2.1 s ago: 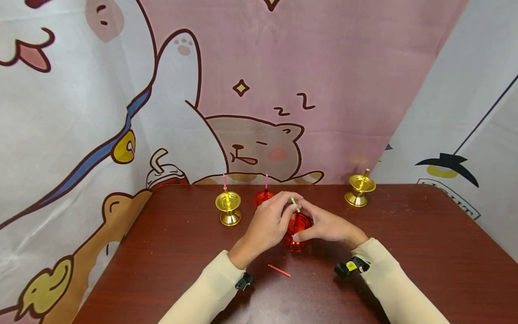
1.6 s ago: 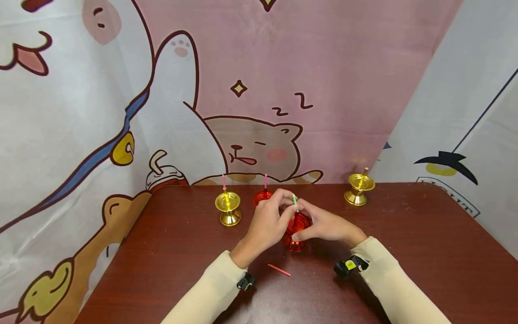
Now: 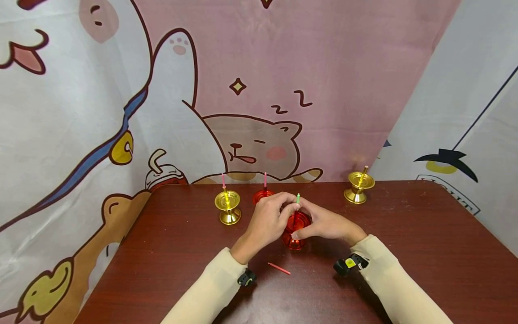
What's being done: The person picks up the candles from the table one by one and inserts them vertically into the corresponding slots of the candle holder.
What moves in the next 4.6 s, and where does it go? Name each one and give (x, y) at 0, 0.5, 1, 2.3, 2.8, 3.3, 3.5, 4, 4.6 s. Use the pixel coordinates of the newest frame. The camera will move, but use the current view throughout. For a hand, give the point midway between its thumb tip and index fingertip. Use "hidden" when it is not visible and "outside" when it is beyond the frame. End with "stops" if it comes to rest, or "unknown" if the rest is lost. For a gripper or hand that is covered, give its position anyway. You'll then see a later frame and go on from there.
thin green candle: (298, 201) (297, 200) (298, 201) (306, 181) (310, 178) stops
thin red candle: (279, 268) (279, 268) (279, 268) (279, 268) (279, 268) (281, 270) (283, 268) (286, 265) (288, 252)
red candle holder: (297, 229) (297, 229) (297, 230) (304, 207) stops
left hand: (305, 205) (305, 206) (304, 208) (303, 231) (289, 267) (285, 269) (286, 268) (287, 266) (289, 255)
right hand: (293, 220) (294, 221) (294, 221) (308, 201) (311, 197) (320, 191) (328, 188) (362, 176) (377, 174)

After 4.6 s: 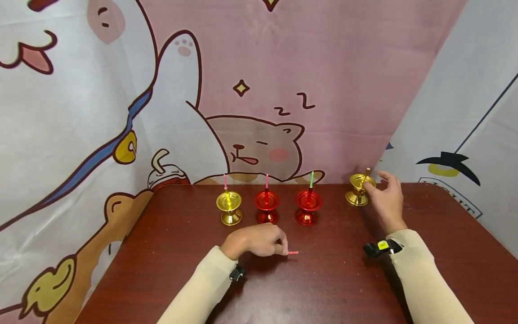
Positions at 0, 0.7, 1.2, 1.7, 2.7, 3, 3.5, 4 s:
thin red candle: (290, 253) (288, 251) (290, 249) (290, 252) (292, 240) (294, 232) (297, 223) (300, 217)
gold candle holder: (359, 190) (359, 190) (356, 191) (352, 193) (347, 201) (346, 206) (346, 218) (342, 228)
left hand: (290, 256) (294, 248) (296, 255) (298, 261) (301, 245) (303, 236) (308, 226) (311, 220)
right hand: (379, 176) (370, 181) (369, 181) (365, 184) (356, 192) (355, 198) (352, 211) (346, 223)

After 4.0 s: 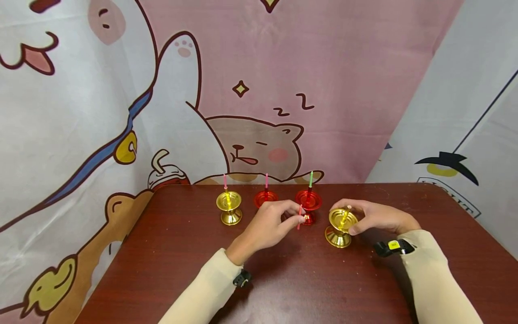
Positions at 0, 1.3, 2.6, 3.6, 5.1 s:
thin red candle: (299, 217) (309, 217) (310, 219) (315, 223) (343, 189)
gold candle holder: (341, 228) (311, 245) (305, 250) (307, 250) (334, 215)
left hand: (310, 219) (316, 215) (319, 223) (319, 228) (292, 201)
right hand: (345, 223) (313, 238) (309, 248) (313, 248) (340, 209)

